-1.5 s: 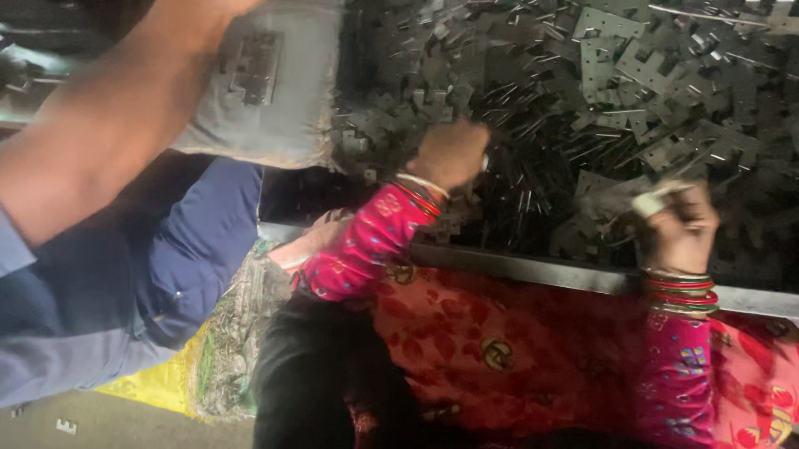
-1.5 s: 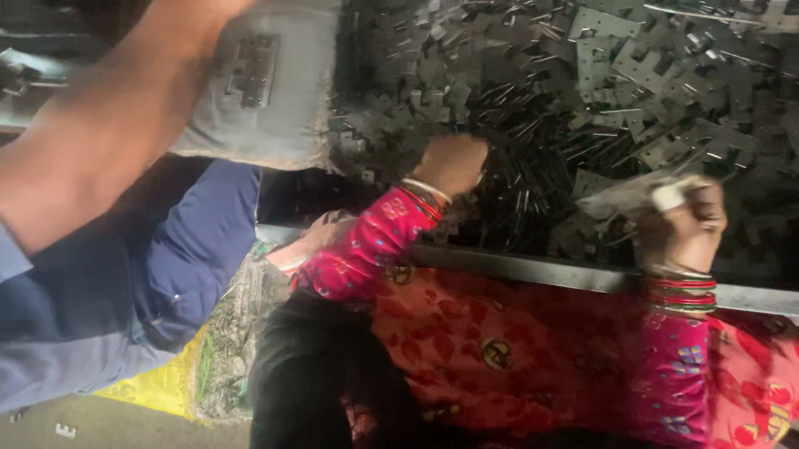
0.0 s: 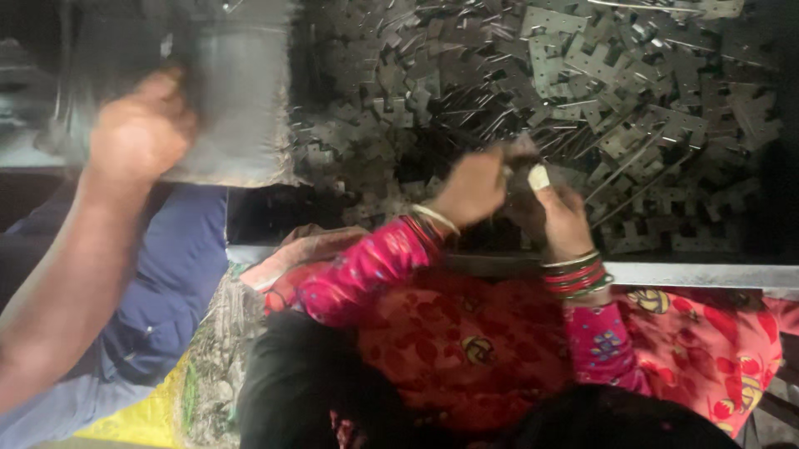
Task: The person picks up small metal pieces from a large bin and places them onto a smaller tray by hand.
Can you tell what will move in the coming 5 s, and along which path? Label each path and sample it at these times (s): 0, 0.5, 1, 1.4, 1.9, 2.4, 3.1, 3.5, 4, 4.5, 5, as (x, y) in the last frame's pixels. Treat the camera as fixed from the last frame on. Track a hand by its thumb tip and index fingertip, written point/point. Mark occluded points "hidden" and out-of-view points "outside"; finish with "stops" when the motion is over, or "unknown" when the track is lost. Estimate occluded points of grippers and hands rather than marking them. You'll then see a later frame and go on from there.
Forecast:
notched steel hinge leaf: (522, 165) (193, 79) (195, 94) stops
notched steel hinge leaf: hidden (563, 182) (597, 201) (589, 193) (547, 192) (539, 186) (149, 54) (202, 92) stops
notched steel hinge leaf: hidden hidden hidden hidden (481, 82) (534, 182) (145, 54) (192, 91) stops
notched steel hinge leaf: hidden hidden hidden hidden hidden hidden hidden (546, 176) (598, 180) (543, 171) (584, 197)
notched steel hinge leaf: hidden hidden hidden hidden hidden hidden hidden hidden hidden (469, 110) (481, 71)
left hand: (507, 173)/(512, 154) (199, 80)/(178, 64) (452, 194)/(453, 191) (460, 158)/(455, 150) (477, 97)/(466, 56) (540, 203)/(532, 171) (184, 77)/(160, 53) (419, 75)/(415, 83) (442, 184)/(438, 178) (466, 123)/(450, 118) (463, 86)/(453, 62)
right hand: (549, 176)/(534, 167) (572, 214)/(587, 190) (626, 194)/(635, 193) (608, 180)/(591, 175) (513, 191)/(521, 183) (570, 177)/(537, 189) (563, 182)/(576, 181) (538, 178)/(565, 165) (649, 176)/(650, 163) (519, 165)/(533, 172) (611, 159)/(592, 161)

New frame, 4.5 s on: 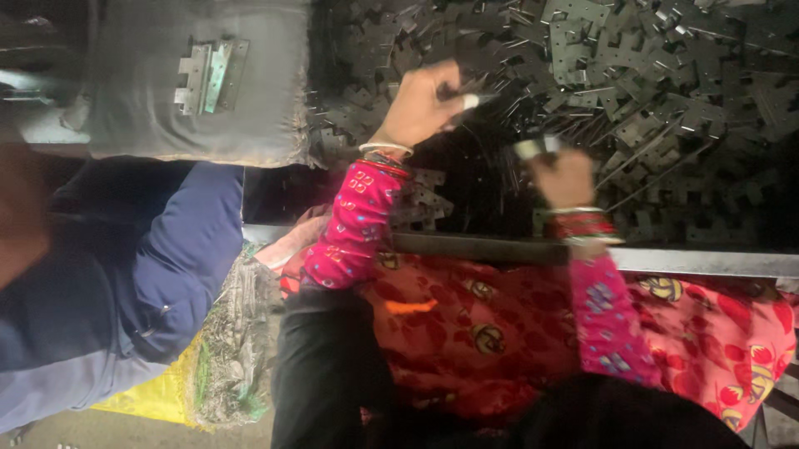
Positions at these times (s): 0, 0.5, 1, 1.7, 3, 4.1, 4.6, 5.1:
notched steel hinge leaf: (544, 150) (584, 172) (525, 153) (189, 85) (189, 85) hidden hidden hidden
notched steel hinge leaf: (472, 90) (484, 48) (520, 136) (173, 85) (173, 85) hidden hidden hidden
notched steel hinge leaf: hidden hidden hidden hidden (449, 70) (519, 122) (451, 74) (342, 69)
notched steel hinge leaf: hidden hidden hidden hidden (591, 126) (530, 145) (460, 78) (356, 72)
left hand: (470, 107)/(454, 103) (467, 68)/(457, 42) (512, 150)/(512, 134) (334, 57)/(330, 56) (441, 49)/(443, 39) (498, 130)/(500, 114) (427, 100)/(443, 60) (272, 60)/(229, 27)
right hand: (523, 152)/(536, 160) (615, 145)/(595, 148) (551, 153)/(532, 152) (554, 161)/(574, 149) (556, 131)/(566, 131) (561, 143)/(532, 145) (595, 170)/(628, 153) (611, 171)/(622, 147)

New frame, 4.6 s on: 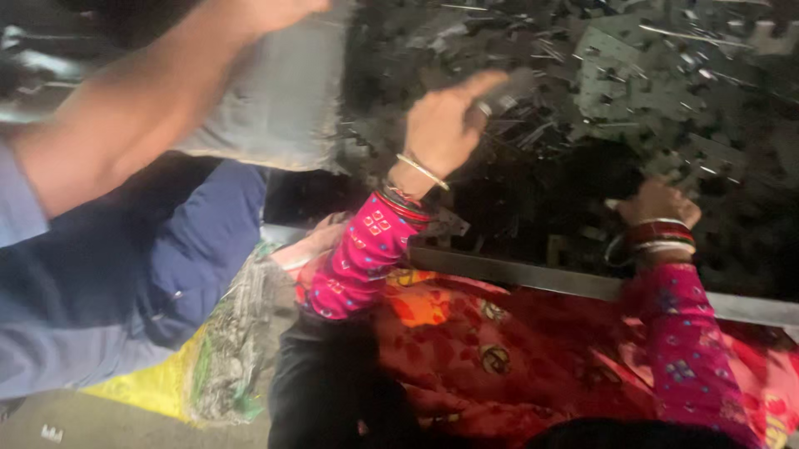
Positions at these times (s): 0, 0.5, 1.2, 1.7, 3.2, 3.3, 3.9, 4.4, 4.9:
notched steel hinge leaf: (502, 95) (393, 75) (276, 55) hidden hidden hidden hidden hidden hidden
notched steel hinge leaf: (509, 100) (405, 80) (292, 59) hidden hidden hidden hidden hidden hidden
notched steel hinge leaf: hidden hidden (663, 190) (520, 198) (600, 212) (600, 210) (580, 204) (256, 7) (281, 48)
notched steel hinge leaf: hidden hidden hidden (495, 121) (595, 219) (596, 217) (577, 199) (250, 6) (271, 44)
left hand: (475, 117)/(497, 81) (326, 59)/(290, 21) (484, 197)/(481, 192) (494, 88)/(480, 69) (480, 182)/(478, 181) (489, 154)/(487, 156) (572, 195)/(569, 147) (265, 36)/(244, 11) (483, 156)/(472, 141)
right hand: (619, 205)/(655, 192) (636, 208)/(649, 186) (710, 175)/(697, 167) (513, 214)/(513, 189) (613, 201)/(606, 186) (616, 199)/(609, 185) (601, 194)/(569, 184) (619, 211)/(631, 198) (611, 204)/(630, 212)

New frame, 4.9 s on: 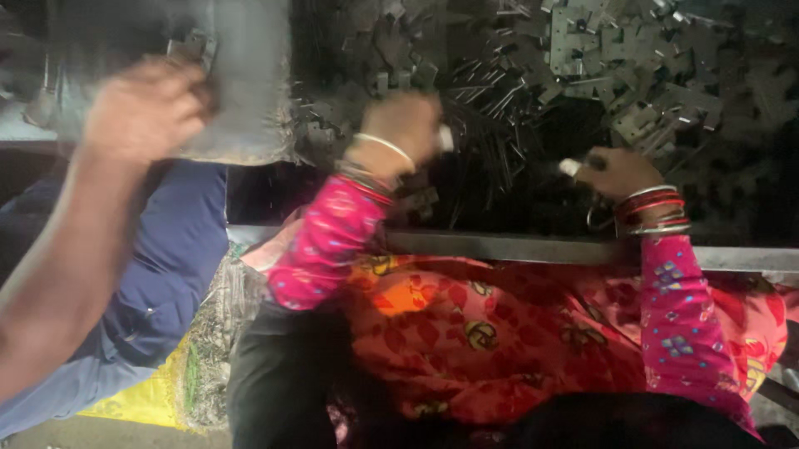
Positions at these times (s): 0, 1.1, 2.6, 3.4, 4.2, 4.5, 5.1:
notched steel hinge leaf: hidden (452, 40) (182, 72) stops
notched steel hinge leaf: hidden hidden (542, 199) (477, 144) (533, 119) (518, 117) (514, 159)
left hand: (433, 139)/(420, 124) (420, 60)/(437, 30) (369, 77)/(357, 48) (379, 94)/(371, 96) (99, 19)/(90, 8) (526, 131)/(520, 126) (508, 123)/(520, 138)
right hand: (570, 170)/(590, 175) (494, 145)/(498, 133) (559, 214)/(565, 196) (489, 155)/(493, 148) (573, 157)/(568, 149) (585, 164)/(563, 162) (623, 154)/(552, 146)

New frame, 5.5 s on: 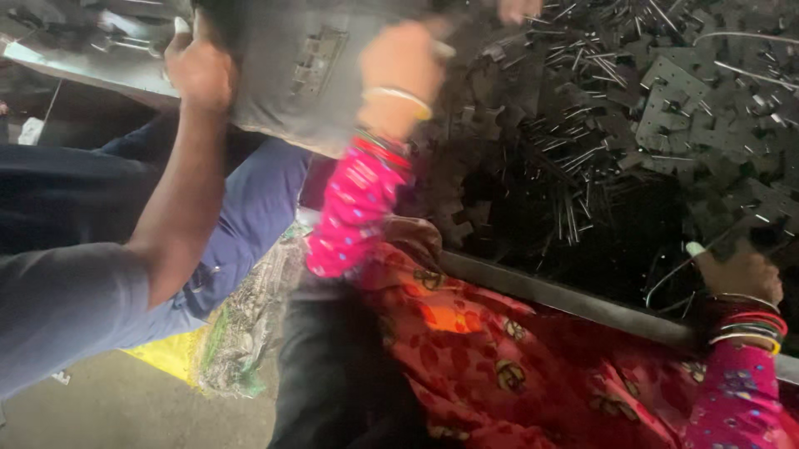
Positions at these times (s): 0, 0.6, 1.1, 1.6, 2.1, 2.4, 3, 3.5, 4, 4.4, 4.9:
bent U-shaped metal wire: (693, 262) (698, 281) (627, 257) (644, 219) (571, 199) (525, 196) (657, 157) (673, 241) (590, 198) (708, 301) (561, 227)
notched steel hinge leaf: (431, 31) (310, 67) hidden hidden hidden hidden hidden hidden hidden hidden hidden
left hand: (438, 61)/(433, 54) (414, 46)/(404, 50) (629, 227)/(621, 245) (609, 212)/(621, 208) (582, 233)/(585, 233) (561, 202)/(572, 196) (625, 197)/(633, 162) (728, 253)/(754, 243) (573, 183)/(632, 172) (704, 290)/(764, 277) (576, 235)/(625, 232)
right hand: (688, 250)/(737, 255) (721, 244)/(744, 260) (668, 237)/(668, 228) (638, 230)/(664, 202) (645, 211)/(687, 200) (650, 248)/(673, 229) outside outside outside outside outside

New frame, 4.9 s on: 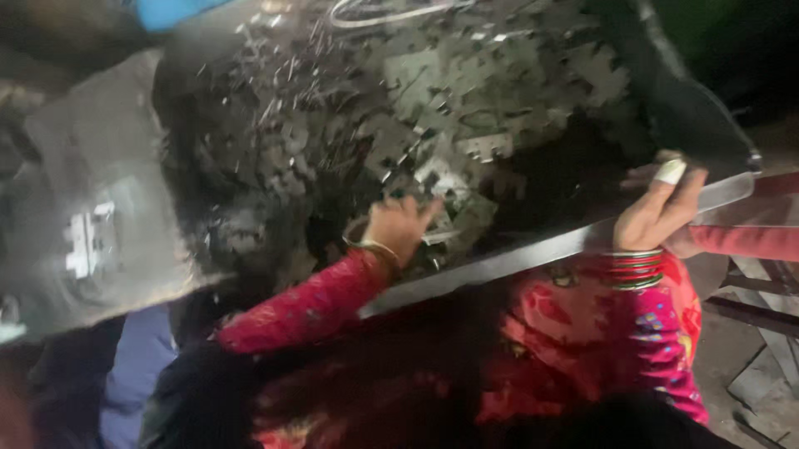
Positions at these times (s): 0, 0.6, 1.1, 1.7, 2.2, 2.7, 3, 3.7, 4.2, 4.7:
bent U-shaped metal wire: (393, 224) (448, 222) (297, 266) (318, 219) (336, 178) hidden hidden hidden hidden hidden
notched steel hinge leaf: hidden hidden hidden hidden hidden hidden hidden (366, 222) (334, 208) (299, 184)
notched steel hinge leaf: hidden hidden hidden hidden hidden hidden hidden (447, 220) (435, 204) (401, 204)
left hand: (410, 222)/(440, 196) (443, 208)/(451, 199) (268, 293)/(239, 255) (195, 264)/(187, 240) (172, 246)/(166, 226) (241, 231)/(231, 208) (305, 210)/(296, 196) (362, 218)/(360, 212) (318, 218)/(316, 190) (287, 195)/(289, 180)
right hand: (672, 173)/(658, 166) (516, 213)/(521, 203) (348, 223)/(336, 211) (352, 207)/(328, 203) (398, 207)/(365, 162) (341, 264)/(343, 233) (446, 217)/(459, 188) (453, 223)/(451, 207) (430, 207)/(420, 191) (392, 227)/(389, 216)

